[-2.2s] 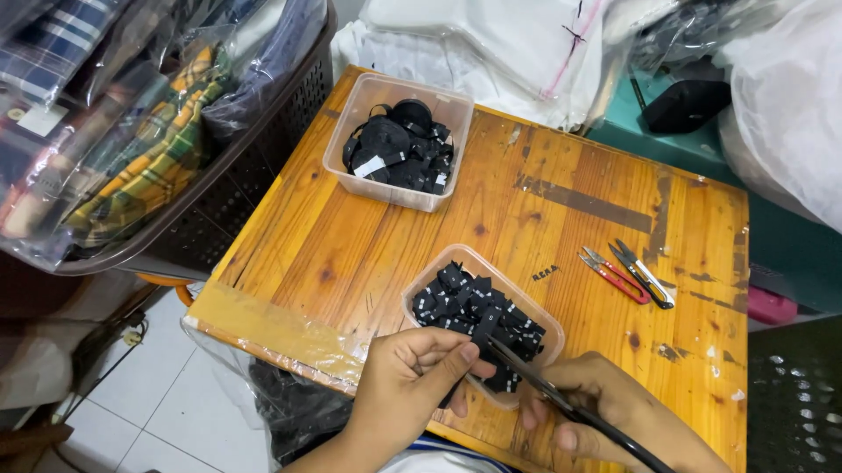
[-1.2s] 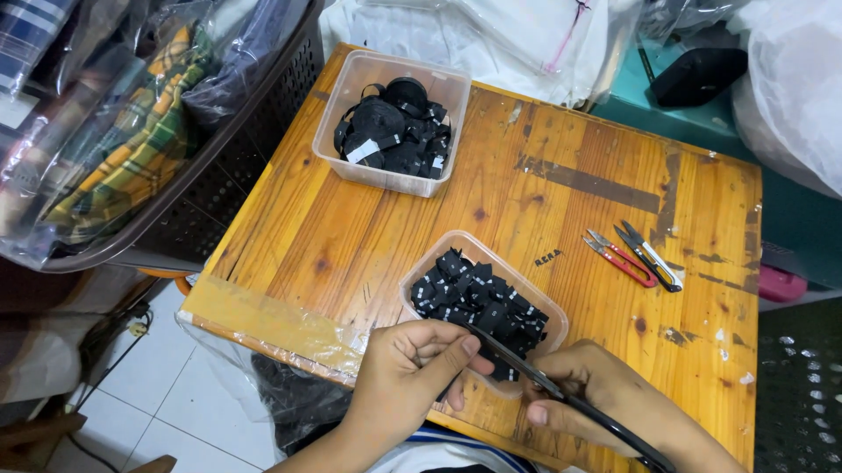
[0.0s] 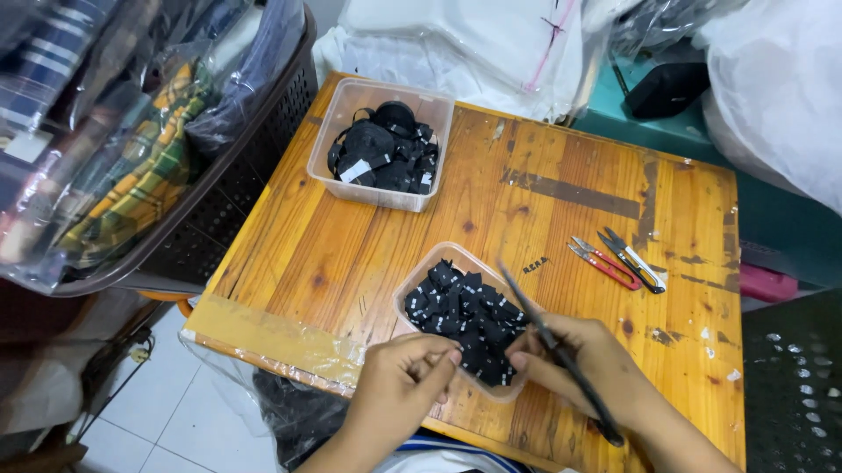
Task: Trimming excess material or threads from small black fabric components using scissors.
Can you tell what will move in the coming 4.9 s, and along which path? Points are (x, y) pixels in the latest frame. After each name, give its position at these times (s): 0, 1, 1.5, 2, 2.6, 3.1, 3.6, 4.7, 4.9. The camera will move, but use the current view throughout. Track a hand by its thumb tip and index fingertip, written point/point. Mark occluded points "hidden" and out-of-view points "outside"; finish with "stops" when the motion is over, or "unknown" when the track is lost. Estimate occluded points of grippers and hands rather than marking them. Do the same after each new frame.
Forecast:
large black scissors: (558, 351) (549, 372) (564, 355) (556, 410) (535, 408) (529, 406) (529, 406) (551, 367) (555, 359)
black fabric label strip: (458, 352) (483, 410) (491, 384) (435, 336) (456, 354) (453, 354) (452, 355) (488, 386) (487, 382)
shallow clear tub of cut black labels: (467, 319) (461, 358) stops
left hand: (458, 361)/(469, 358) (495, 389)/(506, 397) (479, 391)/(487, 398) (424, 351)/(434, 342) (451, 363)/(459, 360) (450, 359)/(459, 362) (450, 361)/(460, 365) (480, 397)/(483, 407) (479, 392)/(485, 405)
right hand: (510, 358)/(517, 367) (506, 381)/(515, 386) (513, 361)/(539, 358) outside/(528, 435) (505, 437)/(518, 445) (490, 422)/(528, 431) (492, 421)/(530, 428) (509, 363)/(512, 381) (512, 358)/(520, 377)

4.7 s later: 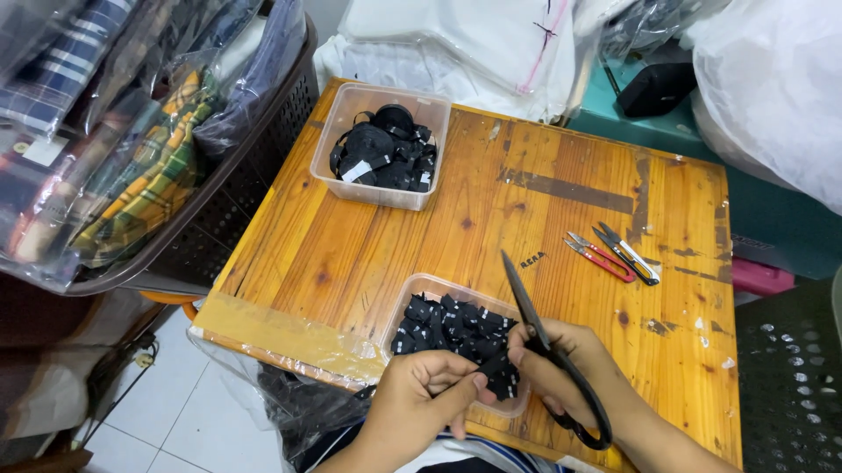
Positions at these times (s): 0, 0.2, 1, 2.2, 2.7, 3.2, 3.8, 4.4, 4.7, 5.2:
large black scissors: (551, 351) (555, 343) (536, 390) (525, 389) (523, 388) (522, 390) (538, 372) (558, 352) (570, 357) (545, 394)
black fabric label strip: (489, 369) (489, 366) (445, 328) (448, 339) (446, 339) (447, 341) (486, 381) (490, 376) (474, 362) (441, 330)
left hand: (482, 379)/(486, 389) (481, 374)/(487, 387) (436, 340)/(447, 338) (445, 345)/(459, 344) (443, 343)/(454, 342) (445, 344)/(456, 344) (487, 380)/(500, 400) (484, 385)/(489, 392) (466, 373)/(474, 378) (433, 344)/(444, 336)
right hand: (510, 348)/(513, 365) (513, 342)/(521, 361) (506, 419)/(539, 419) (492, 396)/(531, 414) (491, 396)/(527, 413) (492, 397)/(529, 411) (492, 376)/(496, 385) (514, 350)/(514, 363) (544, 413)/(525, 371) (516, 445)/(543, 421)

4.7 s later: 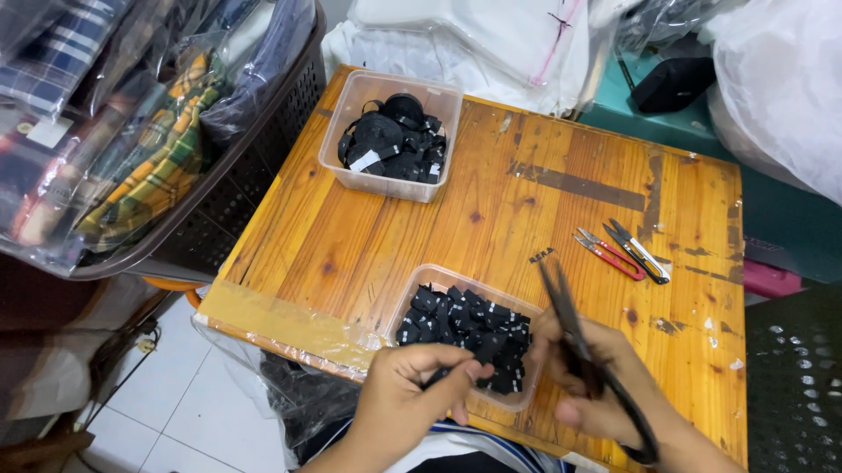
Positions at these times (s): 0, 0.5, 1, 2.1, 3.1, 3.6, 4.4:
large black scissors: (583, 355) (555, 391) (538, 393) (534, 394) (544, 371) (561, 349) (555, 350)
black fabric label strip: (483, 357) (450, 324) (458, 339) (456, 340) (490, 374) (489, 370) (490, 367)
left hand: (475, 368)/(483, 373) (442, 338)/(454, 330) (456, 342)/(471, 353) (456, 343)/(469, 358) (489, 373)/(504, 389) (478, 380)/(486, 379) (484, 375)/(490, 375)
right hand: (557, 411)/(535, 367) (525, 442)/(551, 418) (498, 421)/(538, 415) (495, 413)/(533, 421) (497, 376)/(500, 376) (517, 347)/(509, 347) (507, 349)/(508, 357)

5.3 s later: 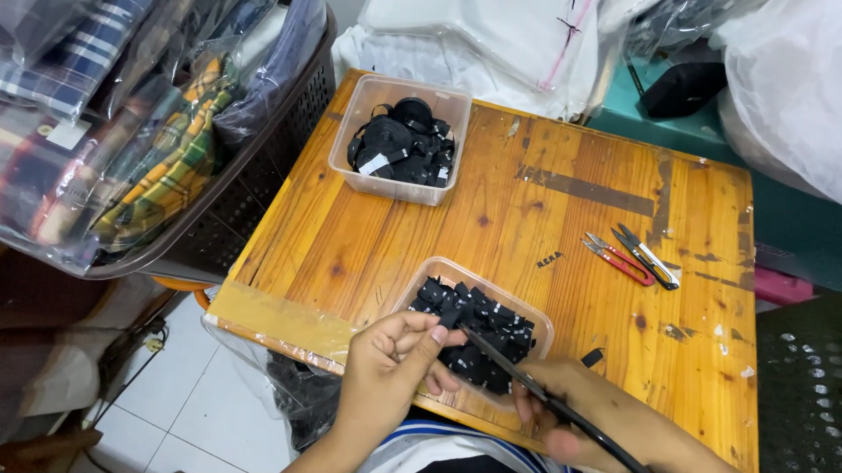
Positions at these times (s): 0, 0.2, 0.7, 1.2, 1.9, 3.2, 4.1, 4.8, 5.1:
large black scissors: (547, 398) (543, 394) (532, 391) (528, 390) (539, 382) (562, 364) (549, 395) (531, 393) (532, 394)
black fabric label strip: (446, 322) (455, 332) (453, 335) (452, 336) (452, 333) (498, 377) (442, 322) (453, 336) (454, 336)
left hand: (440, 330)/(444, 330) (451, 337)/(453, 339) (453, 340)/(454, 346) (454, 340)/(453, 346) (451, 340)/(452, 339) (493, 388)/(488, 386) (433, 335)/(438, 335) (451, 340)/(460, 345) (453, 340)/(459, 345)
right hand: (564, 432)/(531, 424) (553, 415)/(534, 425) (539, 405)/(529, 418) (524, 396)/(531, 417) (521, 393)/(534, 413) (514, 364)/(514, 369) (561, 425)/(525, 423) (530, 399)/(509, 428) (525, 396)/(516, 429)

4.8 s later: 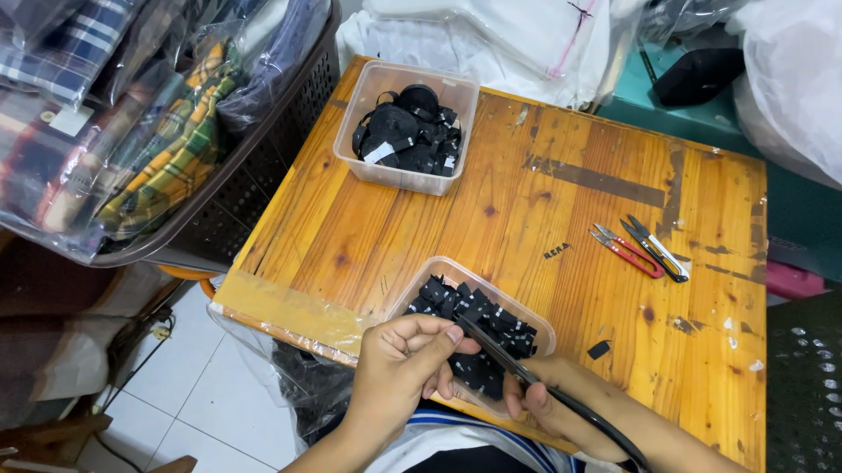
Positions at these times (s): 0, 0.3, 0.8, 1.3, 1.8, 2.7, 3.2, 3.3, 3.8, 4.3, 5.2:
large black scissors: (538, 384) (539, 384) (538, 382) (555, 368) (580, 349) (556, 390) (542, 383) (542, 383) (540, 384) (543, 382) (578, 350)
black fabric label strip: (459, 326) (460, 326) (458, 327) (498, 372) (506, 364) (461, 319) (464, 329) (463, 329) (464, 331) (465, 333) (508, 365)
left hand: (457, 329)/(466, 335) (459, 330)/(465, 335) (457, 332)/(464, 335) (498, 374)/(501, 382) (493, 375)/(497, 380) (456, 329)/(459, 333) (465, 336)/(476, 347) (466, 336)/(475, 347) (463, 336)/(472, 347) (466, 338)/(475, 347) (499, 377)/(497, 388)
right hand: (538, 390)/(515, 419) (532, 387)/(522, 419) (522, 384)/(529, 421) (502, 372)/(512, 379) (531, 345)/(537, 360) (530, 416)/(542, 421) (515, 394)/(534, 413) (512, 394)/(537, 413) (504, 395)/(543, 413) (501, 401)/(545, 411) (532, 347)/(536, 360)

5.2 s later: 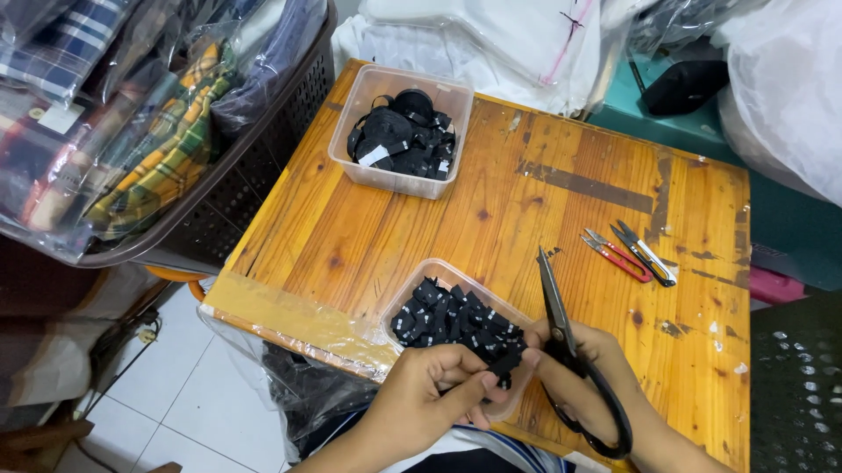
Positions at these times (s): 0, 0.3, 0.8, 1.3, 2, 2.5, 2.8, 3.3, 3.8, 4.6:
large black scissors: (571, 352) (575, 348) (560, 387) (544, 389) (539, 389) (536, 384) (556, 371) (575, 348) (561, 388) (537, 390)
black fabric label strip: (503, 367) (492, 359) (455, 320) (459, 335) (460, 337) (458, 336) (493, 373) (504, 366) (451, 319) (440, 315)
left hand: (493, 379)/(492, 389) (483, 366)/(489, 379) (448, 336)/(452, 343) (459, 342)/(466, 355) (460, 345)/(467, 353) (459, 342)/(468, 353) (490, 375)/(497, 387) (496, 379)/(504, 389) (445, 341)/(457, 338) (434, 330)/(444, 333)
right hand: (526, 349)/(530, 362) (539, 375)/(529, 349) (559, 430)/(564, 412) (523, 417)/(542, 420) (514, 405)/(541, 413) (512, 403)/(534, 414) (498, 377)/(499, 374) (527, 344)/(530, 362) (606, 444)/(521, 401) (579, 399)/(526, 422)

